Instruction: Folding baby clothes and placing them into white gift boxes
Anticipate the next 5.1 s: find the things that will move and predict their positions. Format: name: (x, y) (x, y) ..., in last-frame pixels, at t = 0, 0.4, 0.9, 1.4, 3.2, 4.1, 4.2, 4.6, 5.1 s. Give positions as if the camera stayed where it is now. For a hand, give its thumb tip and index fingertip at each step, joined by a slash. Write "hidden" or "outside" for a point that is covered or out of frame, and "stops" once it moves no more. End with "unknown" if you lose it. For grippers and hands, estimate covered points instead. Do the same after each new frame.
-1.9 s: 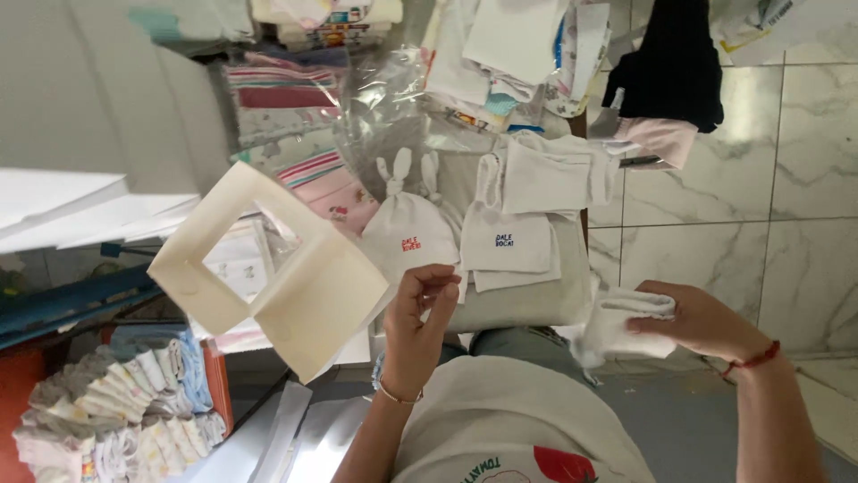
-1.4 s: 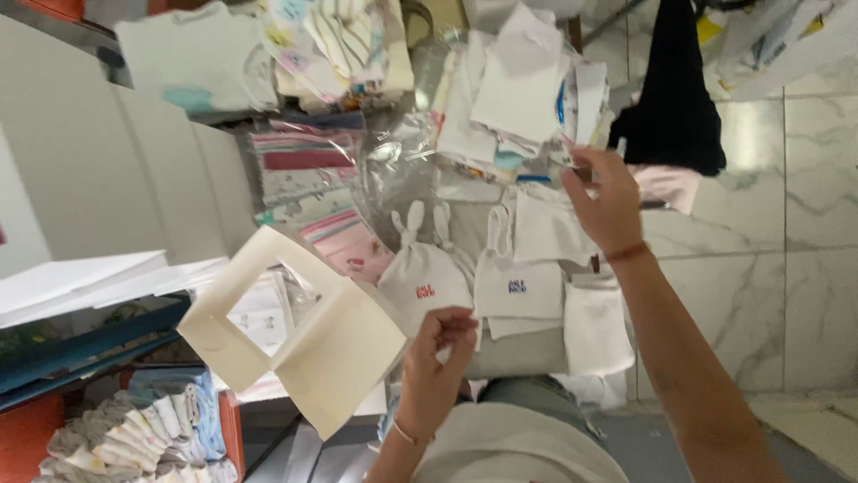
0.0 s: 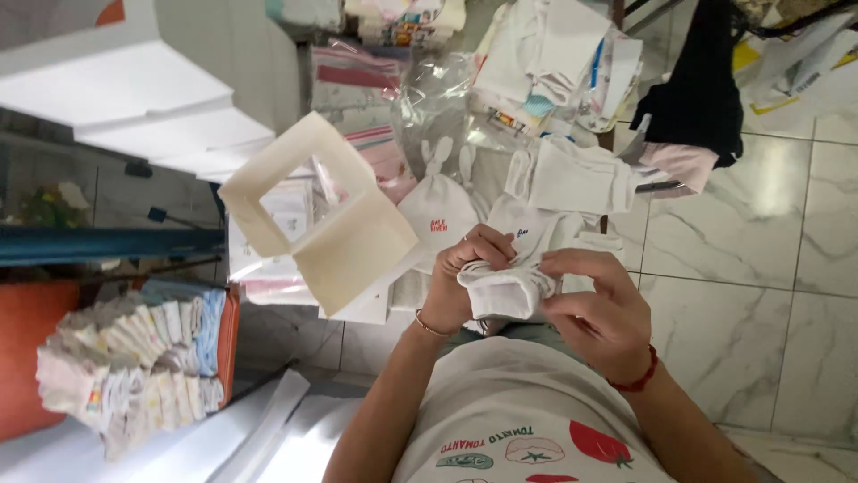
white gift box with window lid: (319, 215) (319, 215) (319, 215) (333, 240) stops
folded white baby pants: (507, 288) (515, 330) (365, 247) (361, 274) (355, 270) stops
white baby shirt with bear print: hidden hidden hidden hidden (507, 13) (425, 217) (446, 235) (540, 292) (511, 295)
left hand: (504, 256)/(518, 274) (514, 328)/(495, 304) (321, 305)/(295, 270) (324, 327)/(281, 270) (183, 330)/(420, 236) (397, 241)/(417, 219) (419, 257)/(432, 229) (485, 320)/(480, 311) (422, 289)/(432, 297)
right hand: (537, 292)/(543, 307) (501, 345)/(483, 289) (368, 253)/(381, 198) (366, 266)/(386, 230) (516, 30)/(529, 50) (560, 209)/(520, 188) (520, 250)/(526, 214) (596, 302)/(597, 279) (597, 263)/(610, 233)

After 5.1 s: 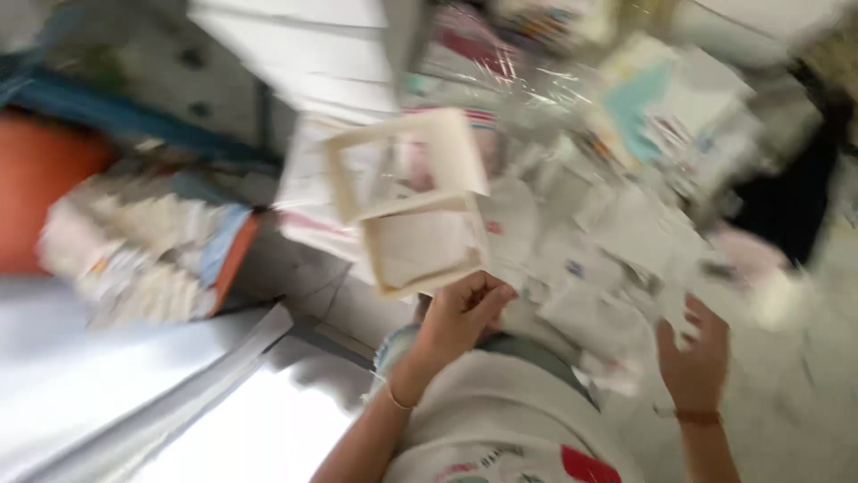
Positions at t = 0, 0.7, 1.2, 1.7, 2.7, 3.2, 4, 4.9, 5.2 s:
stack of pink, cream and lilac baby clothes: (74, 248) (74, 248) (74, 248) (74, 248) (35, 215) (42, 222) (50, 210) (98, 262) (98, 262)
bunch of white bear-print shirts: hidden hidden hidden hidden (55, 270) (8, 280) (43, 277) (20, 331) (65, 308)
left hand: (506, 290)/(509, 300) (86, 340)/(99, 344) (66, 299)/(96, 300) (73, 274)/(91, 276) (70, 287)/(66, 287) (52, 287)/(20, 281) (50, 298)/(50, 302) (32, 363)/(21, 352) outside/(8, 360)
right hand: (664, 321)/(686, 297) (133, 354)/(131, 356) (4, 321)/(16, 319) (69, 283)/(26, 254) (5, 223)/(5, 205) (13, 228)/(9, 207) (27, 220)/(22, 202) (16, 268)/(46, 272) (130, 276)/(131, 265)

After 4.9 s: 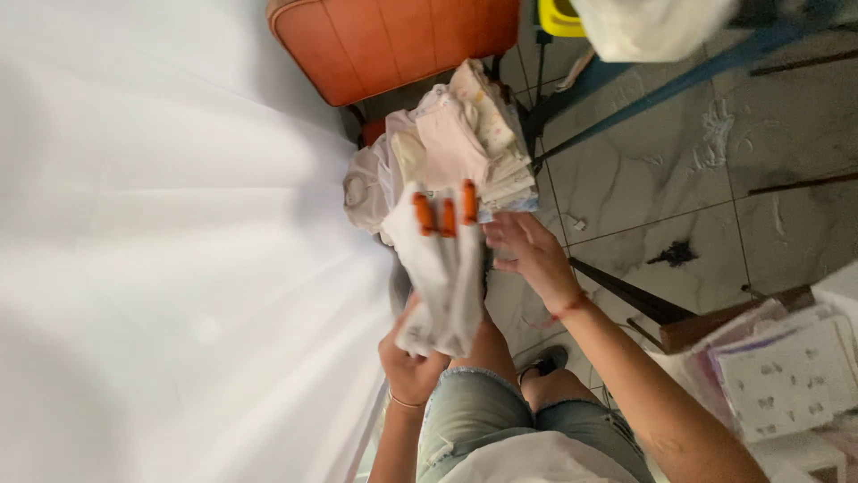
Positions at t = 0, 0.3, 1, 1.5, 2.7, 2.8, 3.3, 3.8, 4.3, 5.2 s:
bunch of white bear-print shirts: (440, 275) outside outside outside outside outside outside outside outside outside
left hand: (449, 338)/(419, 294) outside outside outside outside outside outside outside outside outside
right hand: (508, 219)/(492, 219) outside/(802, 475) outside outside outside outside outside outside outside outside

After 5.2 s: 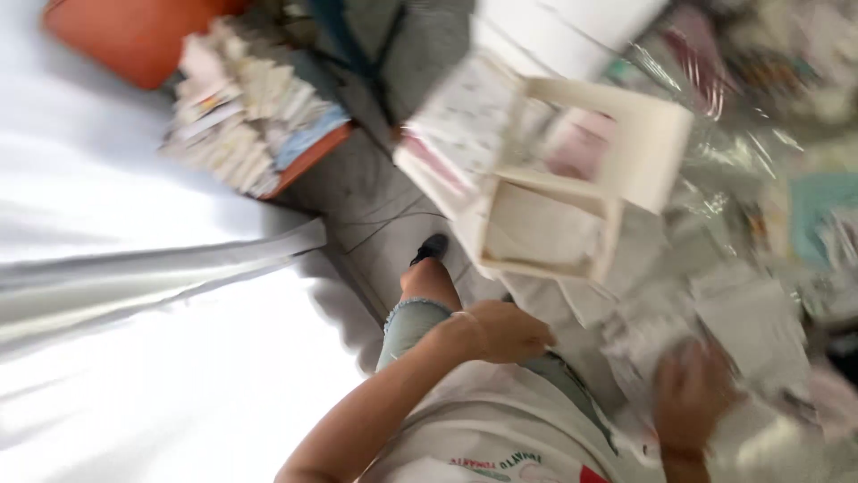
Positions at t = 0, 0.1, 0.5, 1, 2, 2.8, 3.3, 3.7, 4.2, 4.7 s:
bunch of white bear-print shirts: (664, 356) (734, 448) stops
folded white bear-print shirt and pants set: hidden hidden hidden hidden hidden (286, 170) (294, 174) (227, 130) (274, 147) (562, 335)
white cloth with red lettering: hidden hidden hidden hidden hidden hidden (290, 179) (215, 132) (223, 182) (492, 345)
left hand: (541, 346)/(552, 348) (413, 311)/(431, 312) (269, 209)/(276, 204) (237, 204)/(235, 210) (215, 122)/(178, 72) (215, 134)/(183, 80) (216, 139)/(177, 85) (179, 121)/(215, 127) (225, 207)/(189, 120) (501, 405)/(516, 316)
right hand: (673, 360)/(693, 344) (640, 309)/(649, 298) (280, 186)/(274, 169) (226, 123)/(235, 124) (290, 162)/(297, 161) (281, 170)/(289, 161) (297, 186)/(303, 177) (241, 178)/(250, 162) (282, 206)/(309, 164) (550, 390)/(551, 318)

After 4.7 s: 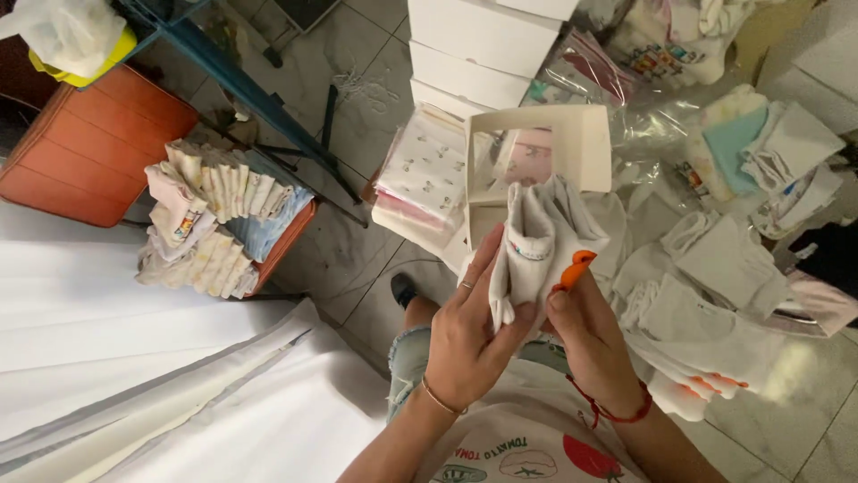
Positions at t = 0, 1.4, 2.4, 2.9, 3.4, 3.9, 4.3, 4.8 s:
folded white baby pants: hidden (631, 243) (631, 243) (631, 243) (631, 243) (631, 243) (571, 232) (589, 250)
folded white bear-print shirt and pants set: (550, 248) (648, 287) (686, 236) (679, 232) (663, 230) (707, 310) (716, 316) (771, 328)
white cloth with red lettering: (504, 275) (503, 269) (631, 271) (613, 281) (638, 295) (732, 291) (745, 308) (803, 320)
left hand: (524, 304)/(514, 242) (514, 268)/(514, 252) (650, 313)/(653, 262) (616, 274)/(595, 220) (637, 271)/(631, 257) (548, 244)/(555, 237) (543, 219)/(543, 218) (547, 253)/(552, 235)
right hand: (556, 293)/(540, 251) (680, 305)/(667, 278) (674, 285)/(643, 259) (664, 291)/(646, 269) (663, 283)/(648, 261) (720, 302)/(706, 282) (747, 302)/(739, 280) (809, 326)/(806, 304)

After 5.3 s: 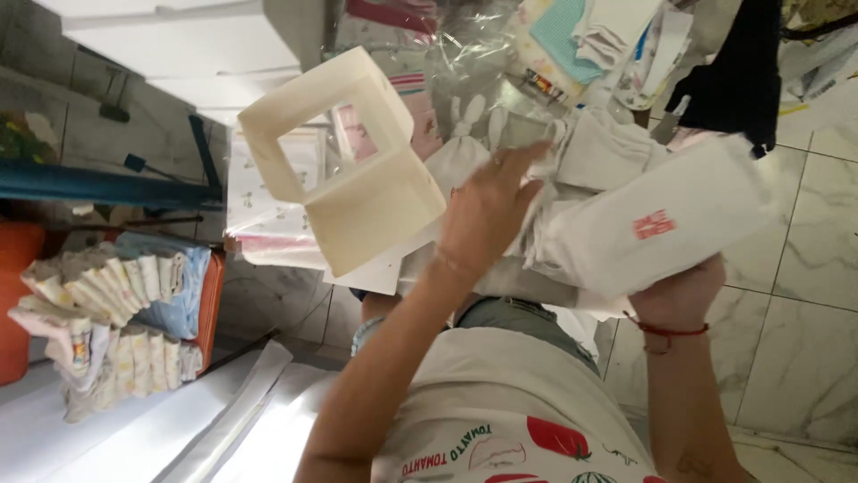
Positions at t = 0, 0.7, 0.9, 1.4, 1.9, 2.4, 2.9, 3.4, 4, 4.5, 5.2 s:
white gift box with window lid: (346, 164) (346, 164) (346, 164) (346, 164) (349, 173) (368, 181) (376, 185) (361, 190) (383, 195) (381, 195) (372, 190)
folded white baby pants: (539, 188) (508, 169) (508, 169) (508, 169) (508, 169) (508, 169) (508, 169) (508, 169) (508, 169) (508, 169) hidden
folded white bear-print shirt and pants set: (643, 235) (557, 191) (533, 178) (478, 169) (397, 209) (375, 221) (375, 224) (434, 208) (378, 238) (368, 245) (401, 187)
white cloth with red lettering: (657, 221) (532, 227) (504, 232) (312, 355) (360, 306) (366, 321) (375, 312) (368, 306) (382, 311) stops
left hand: (538, 185)/(543, 143) (509, 219)/(474, 179) (475, 216)/(459, 201) (284, 329)/(285, 316) (350, 304)/(343, 303) (360, 323)/(358, 318) (366, 321)/(365, 321) (359, 317)/(357, 316) (366, 318)/(367, 317) (365, 317)/(366, 312) (361, 319)/(361, 296)
right hand: (691, 228)/(679, 202) (617, 209)/(552, 178) (579, 207)/(514, 185) (480, 212)/(490, 163) (396, 194)/(394, 172) (382, 222)/(378, 219) (375, 219)/(376, 215) (455, 262)/(422, 238) (380, 245)/(349, 242) (377, 273)/(357, 236) (436, 194)/(453, 197)

